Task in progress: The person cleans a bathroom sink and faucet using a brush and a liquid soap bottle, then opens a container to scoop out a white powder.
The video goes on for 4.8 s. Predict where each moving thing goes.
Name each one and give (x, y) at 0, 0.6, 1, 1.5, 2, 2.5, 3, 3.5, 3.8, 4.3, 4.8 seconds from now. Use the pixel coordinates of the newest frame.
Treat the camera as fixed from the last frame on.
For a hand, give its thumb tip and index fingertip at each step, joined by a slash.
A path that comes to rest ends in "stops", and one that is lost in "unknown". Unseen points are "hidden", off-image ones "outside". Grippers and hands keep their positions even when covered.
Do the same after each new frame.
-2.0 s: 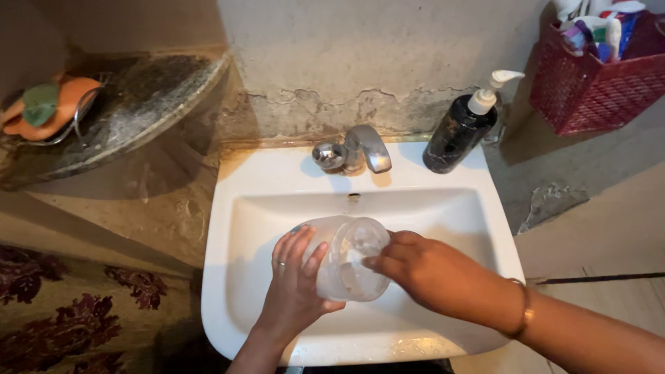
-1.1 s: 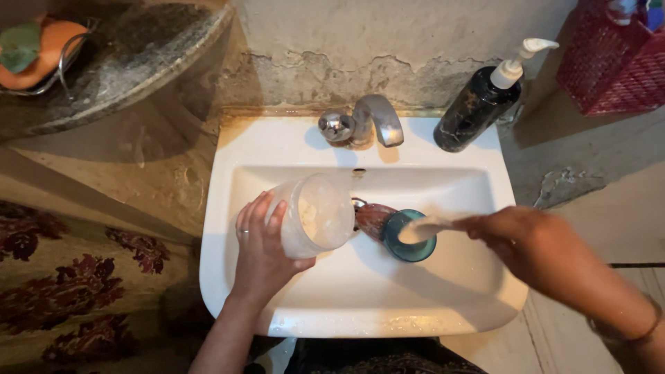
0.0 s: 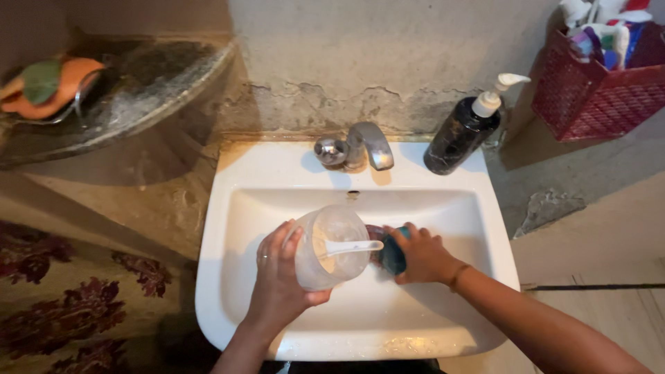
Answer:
translucent plastic jar: (329, 247) (328, 262) (329, 236) (176, 43) (137, 6) (162, 80) stops
teal jar lid: (395, 251) (361, 268) (354, 230) outside outside hidden hidden hidden hidden hidden hidden
reddish-brown scrub brush: (374, 237) (374, 237) (374, 237) (374, 237) (391, 253) (372, 252) (313, 263) (329, 252) (304, 282) (285, 248) (288, 259)
left hand: (326, 290)/(299, 230) (337, 310)/(330, 244) (352, 279)/(319, 222) (237, 64)/(65, 1) (197, 30)/outside (231, 85)/(110, 49) (230, 257)/(217, 244) (222, 241)/(210, 241) (224, 247)/(212, 237) stops
right hand: (397, 282)/(389, 227) (401, 296)/(349, 293) (348, 263)/(360, 168) (407, 246)/(399, 187) (415, 277)/(404, 251) (381, 275)/(372, 235) (320, 283)/(300, 246) (340, 271)/(314, 238) (312, 294)/(288, 266) (291, 270)/(276, 236) (285, 268)/(285, 247)

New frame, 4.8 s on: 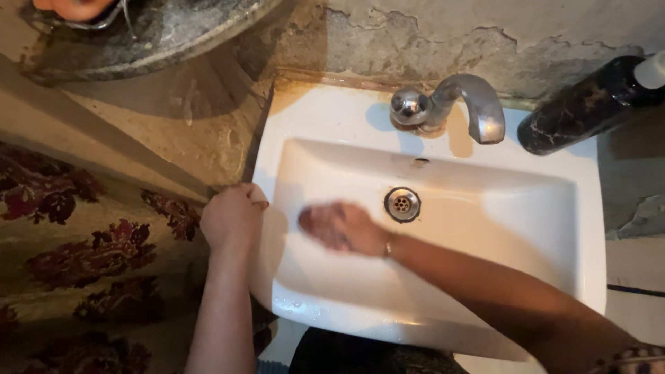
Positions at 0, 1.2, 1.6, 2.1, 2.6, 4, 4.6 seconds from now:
reddish-brown scrub brush: (325, 225) (402, 216) (404, 213) (402, 209) (405, 206) (394, 219) (413, 214)
left hand: (264, 204)/(254, 190) (269, 206)/(256, 197) (267, 206)/(254, 196) (290, 167)/(267, 140) (276, 163)/(264, 145) (275, 169)/(263, 147) (276, 168)/(264, 146)
right hand: (324, 235)/(325, 212) (403, 238)/(400, 201) (402, 235)/(401, 198) (398, 231)/(397, 196) (400, 228)/(398, 193) (389, 239)/(387, 203) (403, 237)/(405, 201)

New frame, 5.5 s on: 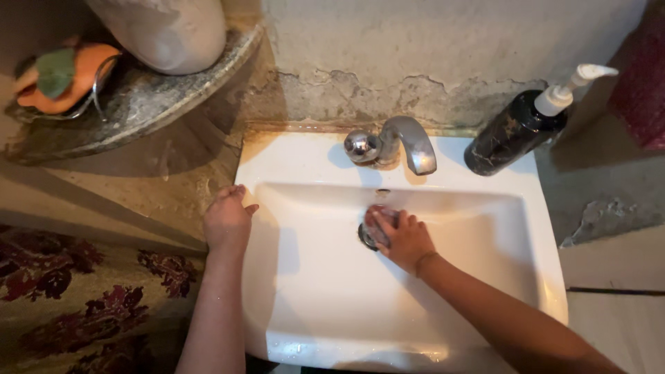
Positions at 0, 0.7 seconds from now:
reddish-brown scrub brush: (382, 225) (369, 242)
right hand: (380, 250)/(376, 215) (371, 263)/(366, 231)

